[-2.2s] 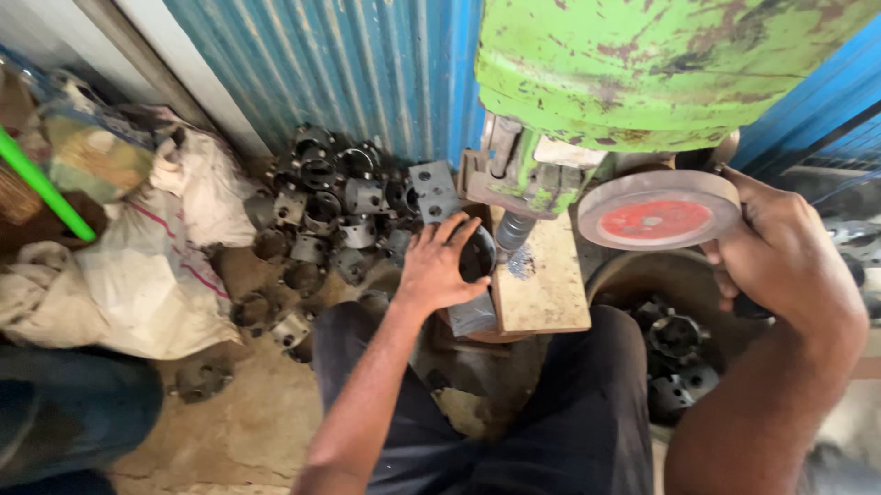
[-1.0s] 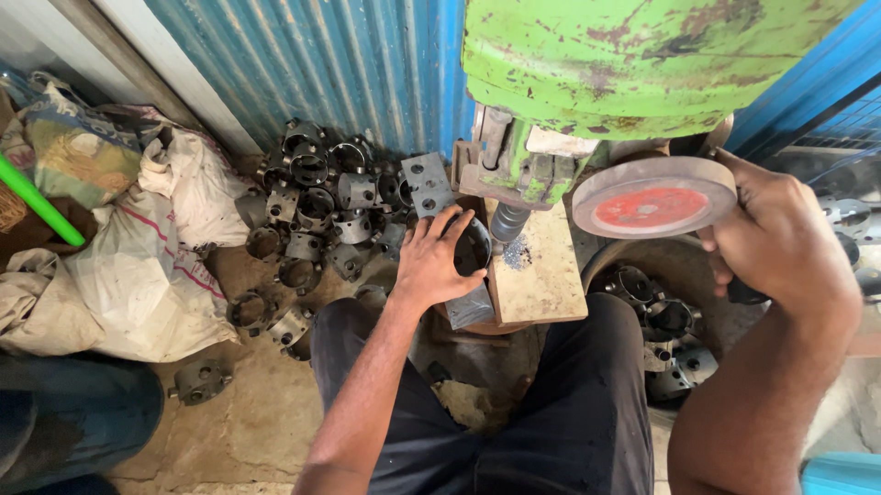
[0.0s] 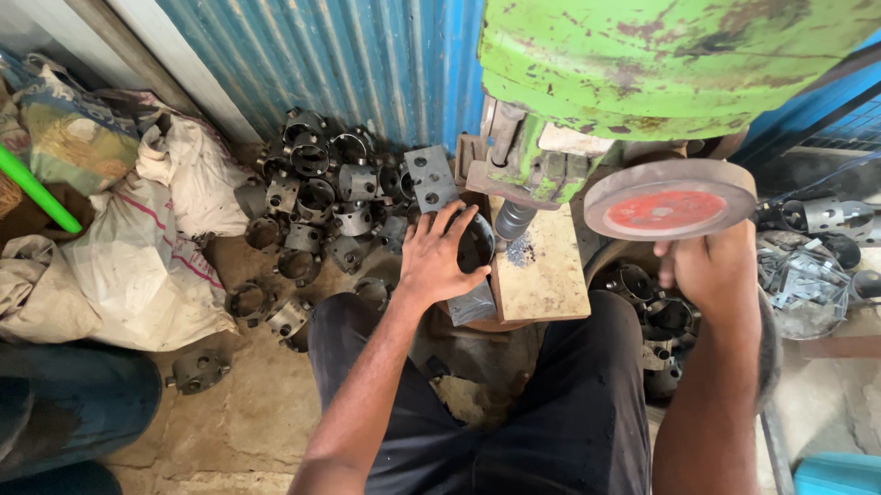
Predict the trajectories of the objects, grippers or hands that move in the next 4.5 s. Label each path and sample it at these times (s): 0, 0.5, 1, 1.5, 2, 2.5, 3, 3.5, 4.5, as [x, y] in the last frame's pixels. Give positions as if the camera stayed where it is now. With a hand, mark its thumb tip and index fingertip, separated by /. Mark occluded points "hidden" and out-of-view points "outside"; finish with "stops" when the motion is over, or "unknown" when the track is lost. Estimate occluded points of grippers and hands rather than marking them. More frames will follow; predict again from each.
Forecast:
drill press feed lever with black grip: [730, 143] [736, 144] [736, 146] [733, 143] [725, 142] [723, 139] [718, 139] [721, 127] [726, 164]
left hand: [481, 272]/[472, 206] [483, 274]/[472, 207] [483, 274]/[472, 207] [482, 274]/[472, 209] [479, 274]/[470, 209] [478, 272]/[470, 206] [480, 270]/[469, 203] [477, 269]/[467, 202] [477, 268]/[451, 203]
right hand: [689, 216]/[666, 223] [700, 219]/[672, 233] [702, 217]/[674, 227] [694, 214]/[665, 226] [688, 216]/[659, 224] [689, 209]/[661, 205] [686, 206]/[655, 204] [679, 198]/[650, 196] [744, 206]/[759, 173]

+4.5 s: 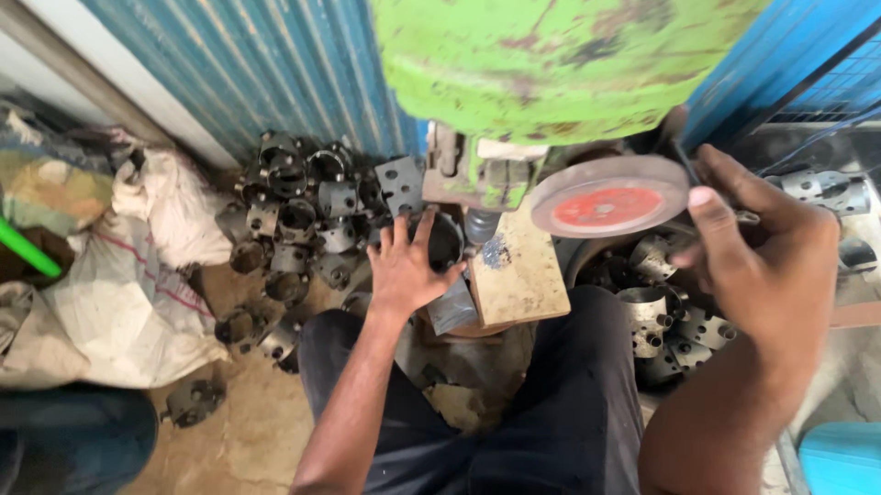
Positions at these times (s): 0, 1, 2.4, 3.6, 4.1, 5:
left hand: [461, 271]/[429, 209] [469, 265]/[433, 207] [470, 265]/[433, 210] [464, 268]/[436, 207] [457, 257]/[400, 213] [472, 271]/[437, 207]
right hand: [700, 188]/[713, 154] [696, 206]/[674, 174] [645, 214]/[635, 243] [637, 210]/[624, 214] [731, 187]/[719, 150] [700, 206]/[693, 159]

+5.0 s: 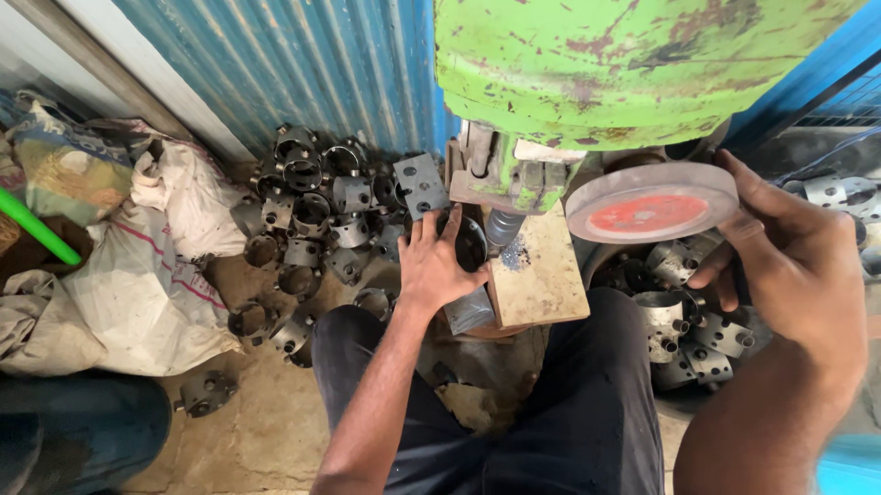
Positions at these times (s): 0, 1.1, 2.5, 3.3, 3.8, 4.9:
drill press feed lever with black grip: [713, 143] [713, 141] [719, 139] [709, 138] [696, 137] [701, 138]
right hand: [731, 213]/[724, 164] [672, 223]/[669, 216] [687, 211]/[675, 224] [673, 216]/[662, 221] [664, 216]/[652, 209] [679, 213]/[658, 214]

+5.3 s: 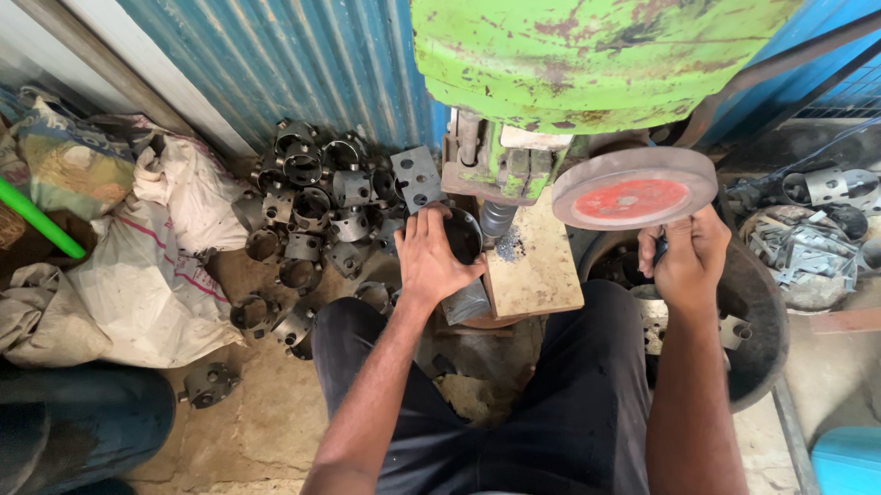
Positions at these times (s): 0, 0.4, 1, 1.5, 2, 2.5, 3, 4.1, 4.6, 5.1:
dark metal ring collar: [456, 235] [456, 235] [456, 234] [458, 235] [451, 237] [261, 211] hidden hidden hidden hidden
silver metal ring collar: hidden hidden hidden hidden hidden hidden hidden [674, 266] [525, 278] [524, 276]
drill press feed lever with black grip: [699, 124] [700, 122] [698, 122] [697, 125] [708, 142] [721, 162] [651, 189] [675, 174] [713, 200] [700, 215]
left hand: [478, 257]/[445, 215] [480, 257]/[445, 214] [479, 257]/[446, 200] [480, 258]/[451, 205] [472, 267]/[443, 199] [286, 219]/[254, 202] [629, 295]/[630, 229] [736, 361]/[729, 276] [806, 340]/[783, 247] [799, 364]/[755, 254]
right hand: [675, 203]/[655, 209] [674, 204]/[656, 208] [673, 202]/[654, 203] [663, 192]/[641, 195] [801, 210]/[784, 199] [798, 213]/[773, 221] [654, 354]/[689, 311] [631, 308]/[648, 283] [547, 321]/[540, 312] [757, 228]/[704, 198]

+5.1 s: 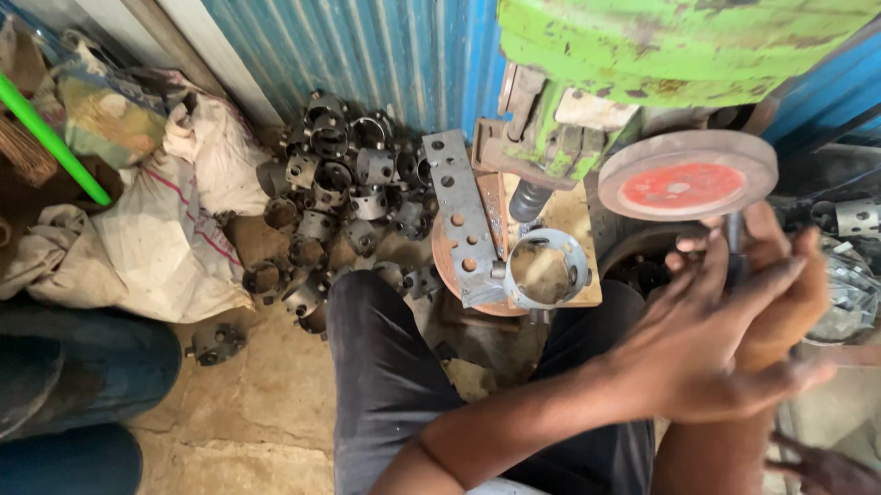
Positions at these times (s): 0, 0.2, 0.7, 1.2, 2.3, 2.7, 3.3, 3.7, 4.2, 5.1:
silver metal ring collar: [545, 269] [545, 269] [524, 290] [463, 287] [478, 226] [479, 228] [479, 229] [480, 229] [476, 232] [474, 234]
drill press feed lever with black grip: [734, 227] [736, 222] [745, 221] [740, 226] [761, 233] [755, 237] [758, 236] [759, 128] [740, 135] [736, 141]
left hand: [823, 384]/[788, 270] [633, 403]/[659, 355] [505, 314]/[527, 308] [445, 267]/[438, 244] [491, 261]/[484, 195] [491, 262]/[486, 195] [492, 262]/[485, 196] [493, 261]/[487, 195] [487, 266]/[472, 192] [481, 269]/[477, 198]
right hand: [791, 245]/[736, 212] [802, 223]/[722, 192] [762, 198]/[725, 156] [758, 199]/[723, 161] [765, 210]/[756, 130] [752, 216]/[752, 130] [757, 217]/[752, 133] [710, 209]/[704, 208] [694, 217]/[682, 209] [707, 221]/[681, 223]

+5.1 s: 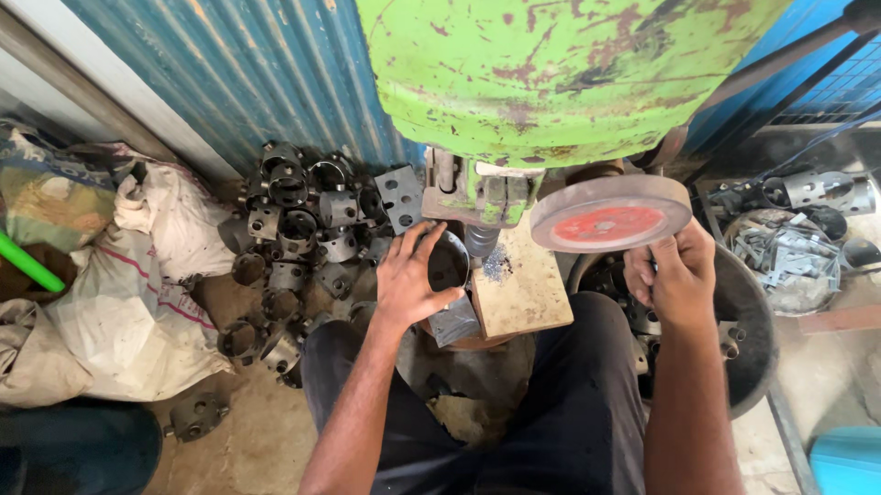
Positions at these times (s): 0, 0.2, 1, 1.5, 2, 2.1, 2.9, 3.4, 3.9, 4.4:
drill press feed lever with black grip: [672, 143] [670, 145] [670, 143] [665, 140] [667, 145] [668, 143] [664, 146] [692, 180] [686, 186] [688, 196]
left hand: [456, 294]/[441, 225] [456, 295]/[440, 227] [456, 291]/[438, 236] [456, 290]/[436, 234] [455, 292]/[436, 237] [455, 292]/[437, 237] [455, 291]/[440, 221] [460, 269]/[403, 226] [461, 288]/[429, 219] [462, 290]/[425, 223]
right hand: [659, 222]/[636, 227] [658, 225]/[634, 228] [645, 224]/[631, 222] [644, 217]/[631, 216] [653, 215]/[630, 218] [655, 218]/[632, 218] [637, 203]/[616, 209] [790, 235]/[771, 186] [753, 216]/[708, 162] [717, 221]/[693, 175]

